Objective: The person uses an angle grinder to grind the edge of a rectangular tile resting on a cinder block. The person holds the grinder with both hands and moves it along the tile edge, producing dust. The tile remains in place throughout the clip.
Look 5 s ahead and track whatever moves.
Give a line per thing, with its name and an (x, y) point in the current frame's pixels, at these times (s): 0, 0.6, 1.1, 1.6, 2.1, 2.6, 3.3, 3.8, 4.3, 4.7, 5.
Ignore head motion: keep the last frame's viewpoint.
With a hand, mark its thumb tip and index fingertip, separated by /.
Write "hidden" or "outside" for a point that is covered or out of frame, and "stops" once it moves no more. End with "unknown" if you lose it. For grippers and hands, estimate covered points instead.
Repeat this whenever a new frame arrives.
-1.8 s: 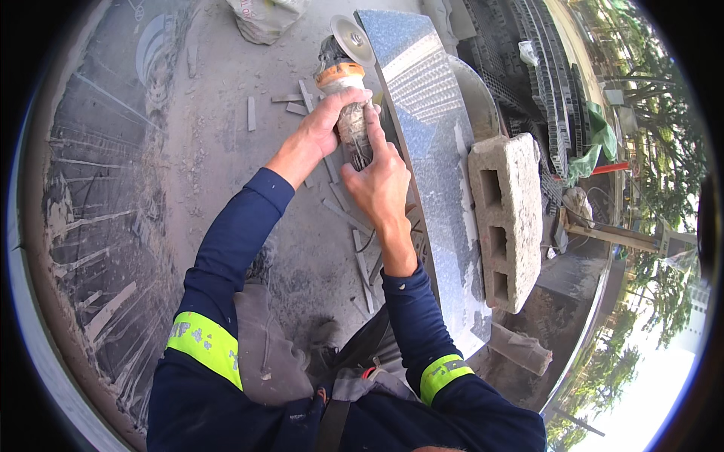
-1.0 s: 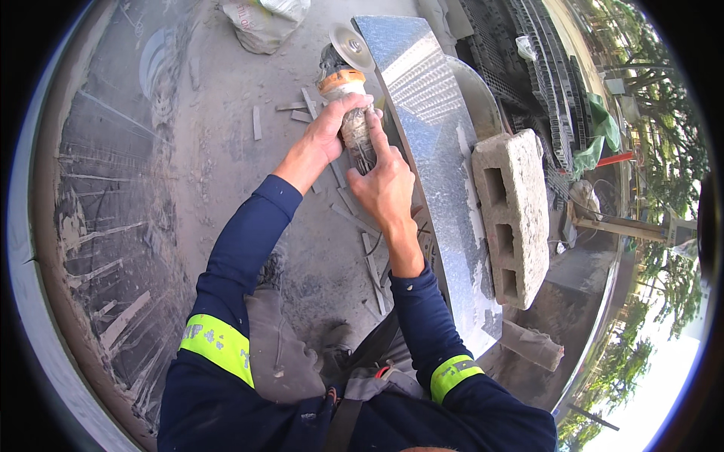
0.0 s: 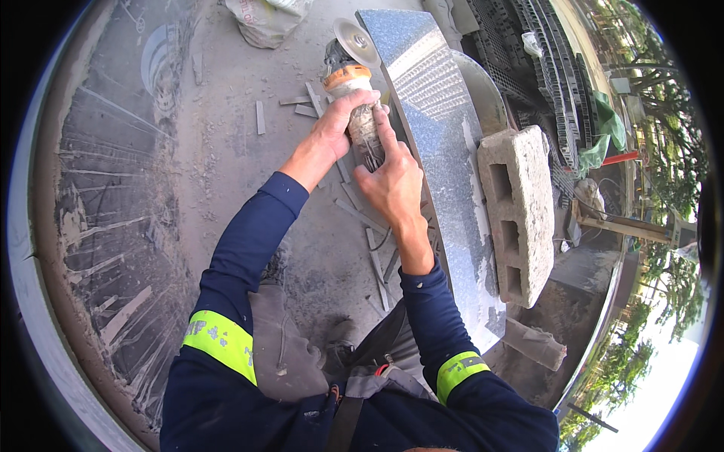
angle grinder with orange collar: (352, 90) (351, 71) (354, 98) (350, 69) (356, 93) (351, 68) (355, 100) (352, 69) (356, 103) (360, 75) (340, 70)
left hand: (374, 93)/(374, 94) (372, 72)/(372, 73) (375, 99)/(377, 100) (372, 66)/(372, 69) (378, 98)/(380, 100) (370, 67)/(373, 71) (373, 101)/(377, 103) (370, 67)/(371, 72) (373, 104)/(376, 109) (369, 76)/(370, 80) (347, 68)/(355, 72)
right hand: (365, 168)/(381, 111) (366, 145)/(376, 88) (372, 176)/(383, 120) (363, 143)/(378, 86) (371, 170)/(386, 110) (362, 142)/(379, 85) (368, 180)/(381, 123) (363, 142)/(377, 87) (371, 185)/(383, 127) (365, 153)/(377, 95) (353, 147)/(371, 91)

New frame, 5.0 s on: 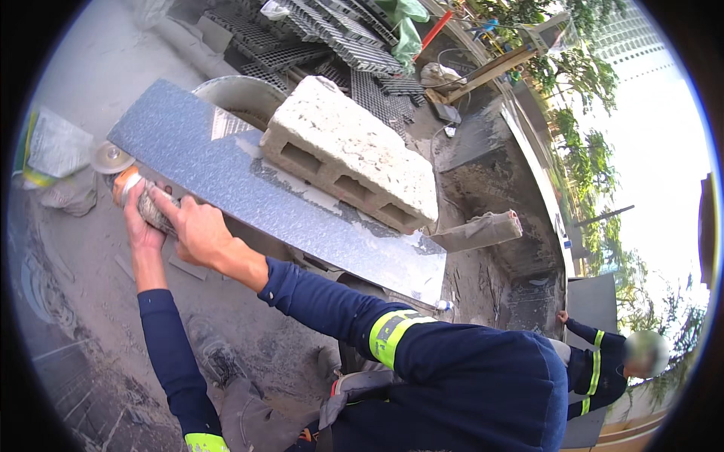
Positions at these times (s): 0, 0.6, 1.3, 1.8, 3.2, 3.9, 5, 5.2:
angle grinder with orange collar: (135, 192) (153, 189) (156, 205) (154, 204) (145, 191) (155, 201) (166, 211) (156, 199)
left hand: (140, 182)/(150, 178) (162, 180)/(168, 179) (170, 194)/(176, 193) (168, 193)/(175, 190) (159, 178)/(163, 177) (168, 188)/(174, 185) (179, 201)/(186, 198) (168, 188)/(174, 186)
right hand: (186, 241)/(161, 190) (204, 239)/(178, 189) (213, 252)/(187, 197) (212, 249)/(186, 195) (197, 239)/(174, 185) (209, 247)/(179, 199) (222, 257)/(191, 211) (210, 247)/(182, 198)

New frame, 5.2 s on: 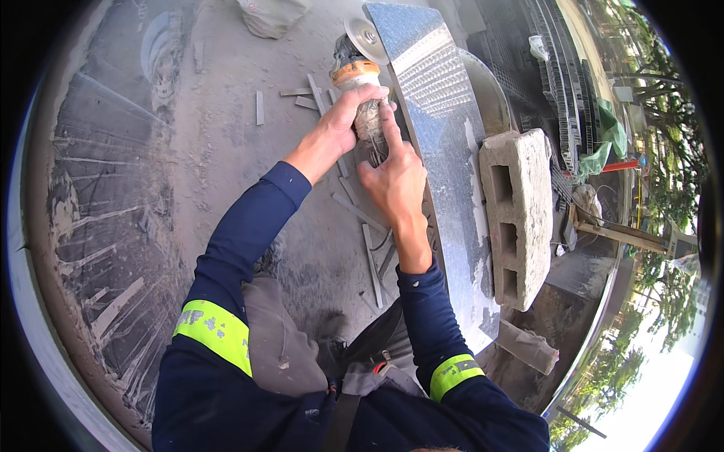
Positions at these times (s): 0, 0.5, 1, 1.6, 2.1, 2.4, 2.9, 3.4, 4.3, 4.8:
angle grinder with orange collar: (361, 86) (361, 89) (361, 76) (362, 104) (363, 97) (359, 76) (363, 113) (364, 91) (360, 75) (365, 108)
left hand: (381, 88)/(382, 91) (380, 91)/(382, 95) (381, 80)/(382, 82) (384, 111)/(386, 112) (385, 105)/(385, 104) (380, 81)/(380, 83) (383, 118)/(386, 120) (382, 93)/(383, 93) (382, 80)/(381, 83) (384, 113)/(388, 115)
right hand: (371, 165)/(388, 108) (371, 168)/(388, 110) (368, 154)/(389, 96) (373, 183)/(393, 125) (372, 175)/(394, 118) (368, 152)/(389, 95) (369, 190)/(389, 135) (371, 167)/(389, 109) (368, 154)/(381, 97) (374, 187)/(387, 132)

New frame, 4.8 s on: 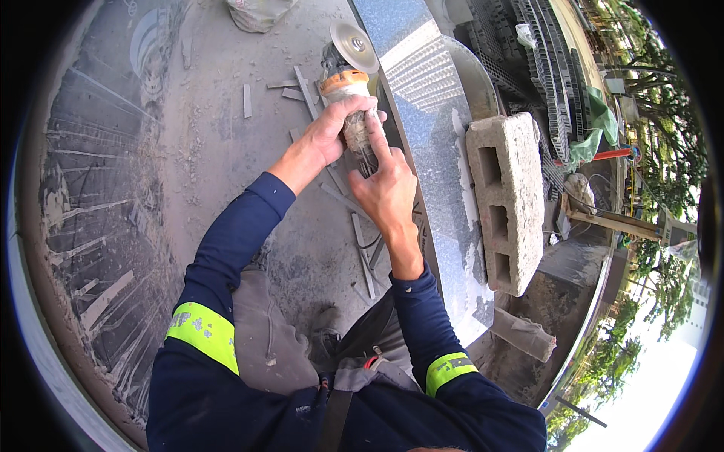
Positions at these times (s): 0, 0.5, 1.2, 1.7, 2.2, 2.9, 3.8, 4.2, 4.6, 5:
angle grinder with orange collar: (350, 95) (346, 79) (348, 91) (345, 77) (351, 103) (347, 87) (348, 85) (352, 104) (349, 88) (351, 80)
left hand: (368, 99)/(373, 102) (367, 82)/(368, 84) (367, 95)/(369, 97) (365, 81)/(368, 85) (368, 106)/(372, 108) (368, 93)/(370, 95) (368, 90)/(369, 91) (370, 111)/(373, 111) (369, 92)/(371, 93) (369, 84)/(368, 85)
right hand: (360, 173)/(371, 117) (357, 155)/(369, 98) (356, 171)/(373, 111) (353, 155)/(372, 96) (359, 178)/(378, 124) (356, 165)/(376, 108) (357, 161)/(375, 104) (360, 183)/(380, 126) (360, 164)/(379, 108) (358, 157)/(373, 100)

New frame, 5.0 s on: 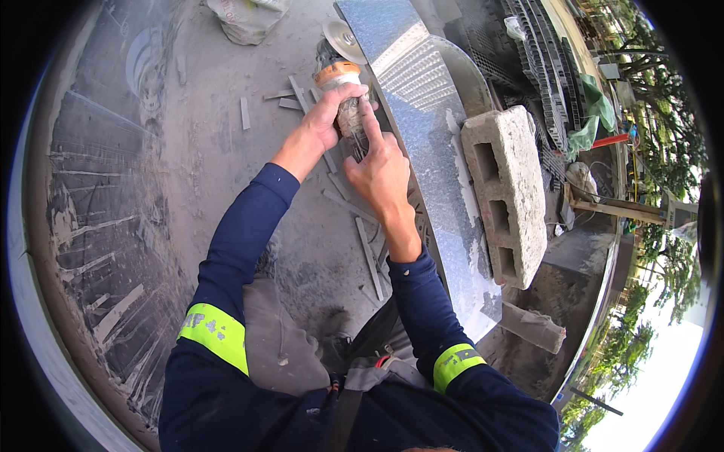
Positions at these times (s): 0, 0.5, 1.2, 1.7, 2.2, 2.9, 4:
angle grinder with orange collar: (343, 86) (341, 93) (344, 109) (342, 110) (341, 83) (344, 96) (348, 118)
left hand: (361, 88)/(360, 89) (362, 95)/(360, 95) (358, 109)/(365, 112) (359, 113)/(365, 115) (358, 83)/(362, 84) (362, 98)/(367, 100) (366, 120)/(371, 122)
right hand: (355, 161)/(366, 104) (356, 169)/(364, 112) (356, 186)/(368, 130) (358, 188)/(370, 132) (354, 155)/(367, 100) (356, 171)/(373, 115) (364, 191)/(377, 135)

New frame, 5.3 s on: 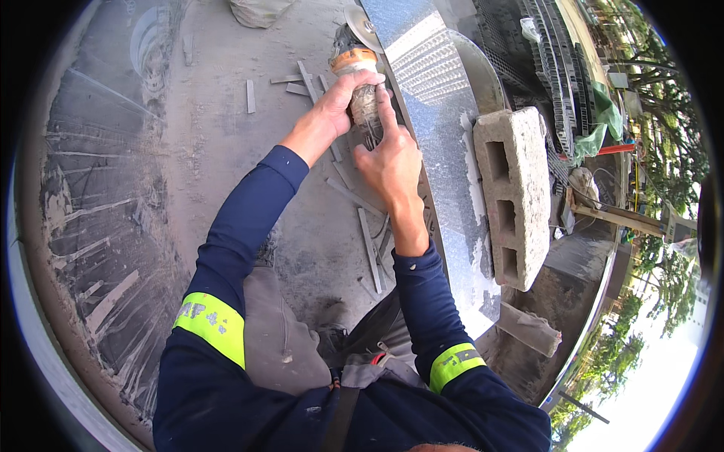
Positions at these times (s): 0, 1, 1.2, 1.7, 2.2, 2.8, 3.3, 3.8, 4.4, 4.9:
angle grinder with orange collar: (358, 72) (362, 101) (360, 81) (363, 113) (358, 77) (364, 116) (361, 93) (362, 107) (362, 102) (362, 109)
left hand: (378, 78)/(379, 79) (381, 105)/(385, 106) (379, 85)/(381, 85) (380, 119)/(382, 119) (377, 77)/(378, 79) (380, 121)/(382, 122) (377, 95)/(381, 97) (378, 110)/(381, 113) (379, 104)/(382, 106) (381, 112)/(384, 112)
right hand: (368, 150)/(385, 93) (375, 177)/(387, 122) (368, 157)/(385, 103) (372, 192)/(387, 137) (367, 152)/(383, 98) (372, 197)/(389, 142) (369, 171)/(387, 116) (370, 186)/(388, 131) (374, 180)/(391, 124) (372, 187)/(384, 132)

